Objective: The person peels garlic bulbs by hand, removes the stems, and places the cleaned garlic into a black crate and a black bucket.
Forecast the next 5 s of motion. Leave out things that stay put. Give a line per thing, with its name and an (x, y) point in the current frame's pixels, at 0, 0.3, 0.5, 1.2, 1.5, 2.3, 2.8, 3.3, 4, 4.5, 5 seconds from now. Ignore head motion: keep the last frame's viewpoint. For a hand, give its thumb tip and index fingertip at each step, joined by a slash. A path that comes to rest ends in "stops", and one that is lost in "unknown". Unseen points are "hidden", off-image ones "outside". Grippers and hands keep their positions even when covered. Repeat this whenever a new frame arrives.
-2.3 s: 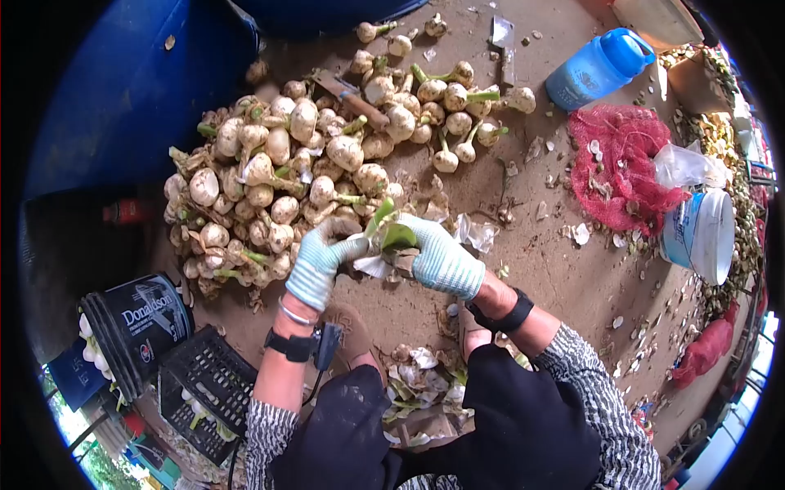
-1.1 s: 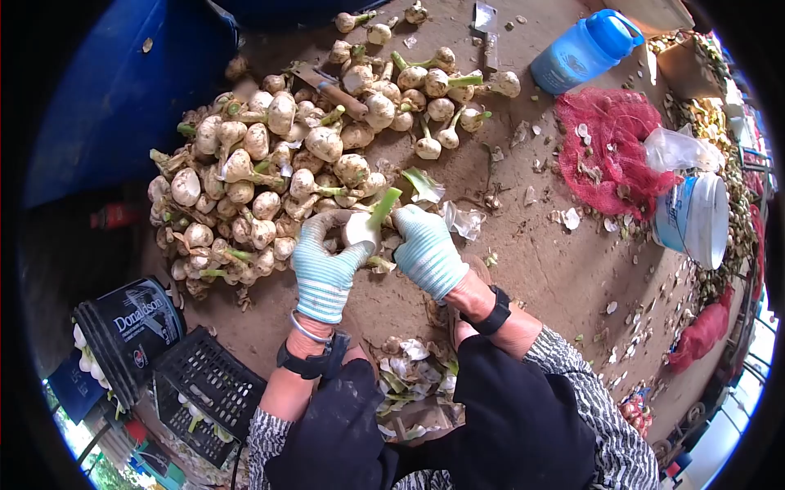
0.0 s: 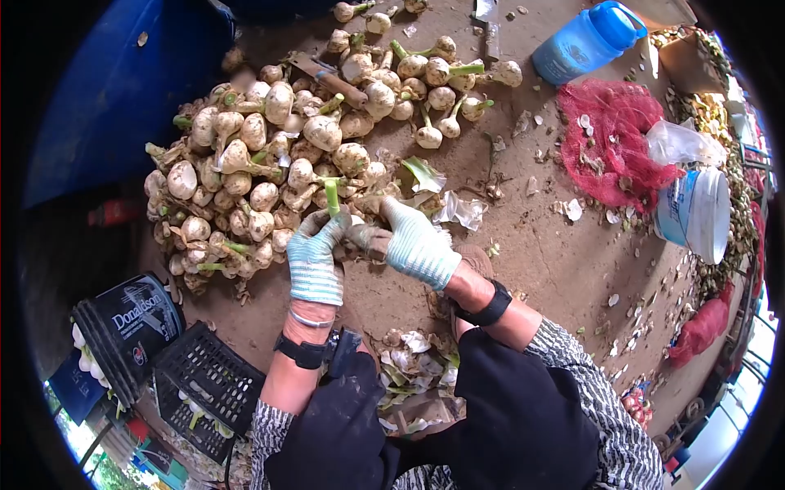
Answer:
garlic bulb with green stem: (336, 233) (342, 234) (344, 232) (340, 229) (345, 234) (343, 233) (350, 251) (338, 250) (331, 244) (333, 244) (305, 245)
left hand: (347, 216)/(343, 209) (329, 211)/(330, 208) (336, 210)/(331, 205) (331, 212)/(325, 208) (335, 221)/(330, 212) (348, 222)/(336, 206) (320, 227)/(337, 220) (324, 218)/(329, 214) (350, 229)/(333, 221) (321, 221)/(316, 213) (261, 227)/(294, 216)
right hand: (350, 236)/(371, 220) (364, 230)/(365, 219) (383, 233)/(382, 223) (352, 246)/(358, 248) (363, 225)/(366, 216) (363, 240)/(366, 224) (380, 237)/(374, 227) (346, 246)/(355, 236) (362, 249)/(359, 227) (364, 246)/(362, 230) (389, 263)/(391, 258)

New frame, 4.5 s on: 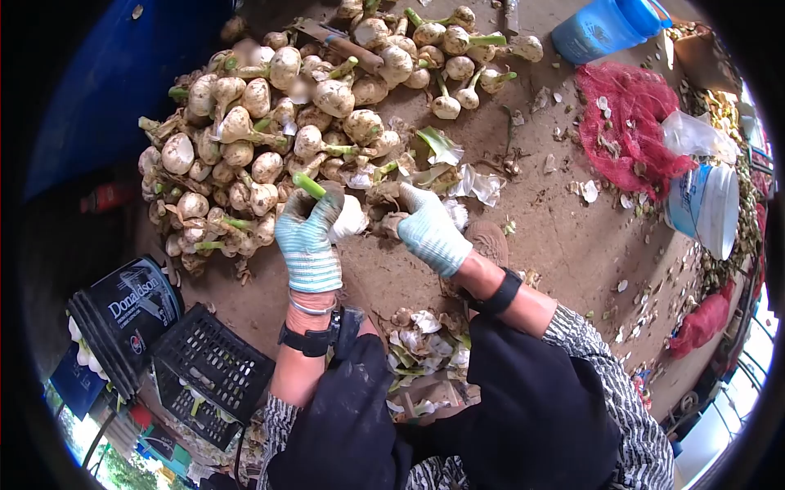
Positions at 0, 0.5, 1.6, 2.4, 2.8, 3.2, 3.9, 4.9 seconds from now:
garlic bulb with green stem: (346, 217) (316, 218) (316, 240) hidden hidden hidden hidden hidden
garlic bulb with green stem: (334, 97) (334, 97) (334, 97) (327, 175) (339, 221) (364, 237) (344, 209) (338, 232)
left hand: (333, 191)/(327, 183) (266, 199)/(303, 186) (290, 206)/(324, 212) (344, 200)/(318, 144) (356, 240)/(334, 188) (349, 243)/(358, 207) (319, 209)/(359, 200) (314, 202)/(341, 198)
right hand: (379, 220)/(376, 202) (403, 238)/(404, 233) (350, 107)/(343, 82) (347, 149)/(355, 145) (357, 200)/(361, 201) (368, 209)/(376, 200) (372, 201)/(371, 208) (414, 190)/(406, 193)

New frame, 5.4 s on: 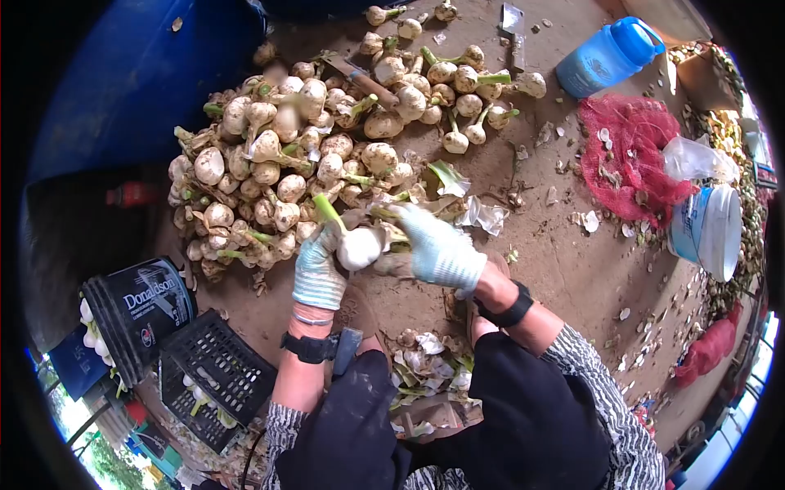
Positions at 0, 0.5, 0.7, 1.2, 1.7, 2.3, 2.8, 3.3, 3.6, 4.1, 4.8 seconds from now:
garlic bulb with green stem: (359, 247) (326, 243) (345, 249) (341, 256) (205, 365) hidden hidden hidden hidden hidden hidden
garlic bulb with green stem: (379, 158) (379, 158) (379, 158) (379, 158) (379, 158) (372, 239) (371, 257) (369, 259) (365, 249) (349, 240) (366, 231)
left hand: (331, 224)/(351, 218) (293, 220)/(331, 214) (314, 224)/(338, 218) (319, 231)/(332, 226) (192, 341)/(201, 345) (382, 240)/(363, 214) (396, 272)/(365, 225) (379, 263)/(363, 225) (334, 229)/(369, 232) (317, 223)/(356, 220) (375, 238)/(362, 206)
right hand: (383, 262)/(386, 219) (415, 306)/(405, 289) (373, 255)/(370, 234) (364, 271)/(356, 245) (419, 181)/(419, 166) (381, 236)/(389, 214) (383, 235)/(385, 234) (386, 236)/(389, 238) (388, 231)/(390, 236) (386, 251)/(372, 234) (393, 226)/(388, 219)

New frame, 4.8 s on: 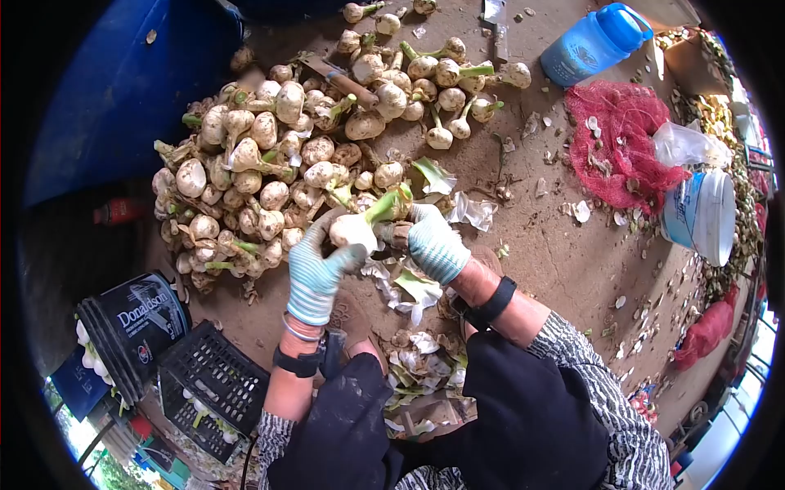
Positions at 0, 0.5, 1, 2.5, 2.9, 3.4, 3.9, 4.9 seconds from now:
garlic bulb with green stem: (352, 235) (361, 249) (357, 253) (312, 260) (302, 253) (212, 228) hidden hidden
garlic bulb with green stem: (388, 175) (388, 175) (388, 175) (388, 175) (382, 181) (362, 201) (332, 234) (362, 251)
left hand: (359, 244)/(345, 211) (351, 253)/(353, 223) (347, 239)/(357, 225) (277, 239)/(308, 232) (265, 233)/(306, 227) (148, 212)/(185, 198) (349, 239)/(325, 206) (363, 250)/(355, 222)
right hand: (377, 230)/(373, 223) (387, 253)/(378, 240) (400, 236)/(400, 226) (407, 260)/(406, 248) (392, 184)/(379, 173) (399, 243)/(401, 230) (352, 242)/(349, 212) (387, 261)/(379, 246)

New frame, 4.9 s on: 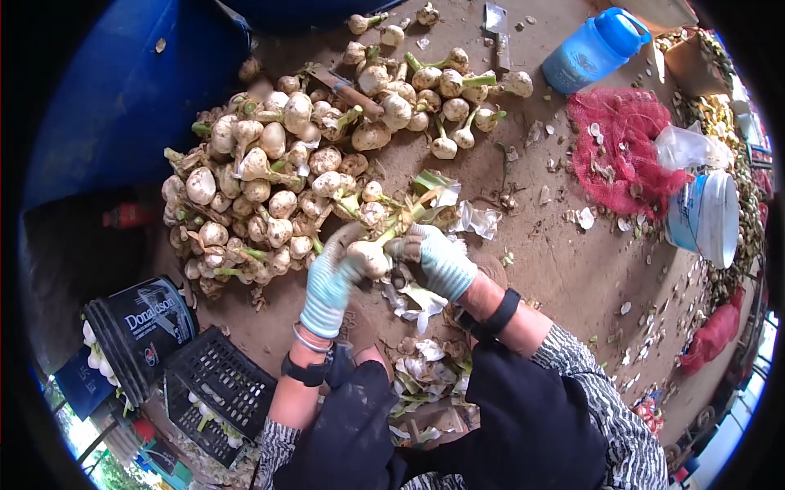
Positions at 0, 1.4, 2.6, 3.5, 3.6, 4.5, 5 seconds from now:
garlic bulb with green stem: (368, 258) (322, 254) (322, 256) (320, 253) (321, 254) (370, 287) (366, 296)
garlic bulb with green stem: (373, 214) (373, 214) (373, 214) (373, 214) (373, 214) (379, 256) (373, 263)
left hand: (369, 257)/(361, 231) (293, 231)/(320, 229) (309, 227)/(320, 230) (302, 228)/(314, 234) (303, 227)/(316, 236) (383, 262)/(369, 236) (385, 276)/(367, 244)
right hand: (392, 268)/(385, 254) (456, 225)/(454, 203) (363, 255)/(359, 242) (387, 229)/(391, 214) (441, 206)/(434, 188) (393, 225)/(392, 220) (388, 255)/(385, 250)

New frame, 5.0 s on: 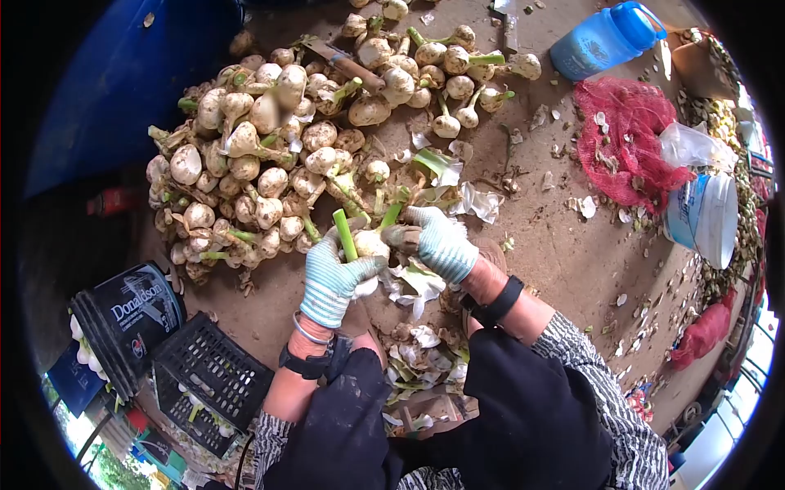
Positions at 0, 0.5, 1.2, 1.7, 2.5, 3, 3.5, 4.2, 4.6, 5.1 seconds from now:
garlic bulb with green stem: (363, 283) (353, 282) (335, 279) (338, 279) (351, 285) (349, 281) (362, 269) (350, 290) (334, 297) (322, 296)
garlic bulb with green stem: (370, 246) (357, 235) (361, 241) (359, 241) (369, 258) (378, 253) (365, 235) (365, 256) (347, 265) (345, 264)
left hand: (384, 261)/(364, 226) (361, 241)/(354, 216) (355, 251)/(353, 220) (344, 245)/(345, 224) (368, 259)/(367, 242) (367, 254)/(367, 238) (353, 224)/(362, 225) (359, 262)/(355, 233) (329, 265)/(345, 243) (315, 244)/(342, 238)
right hand: (387, 238)/(384, 233) (395, 245)/(378, 237) (414, 252)/(403, 239) (438, 227)/(435, 209) (392, 257)/(397, 239) (399, 248)/(397, 241) (397, 243)/(397, 229) (400, 233)/(395, 206) (410, 256)/(414, 241) (395, 183)/(383, 172)

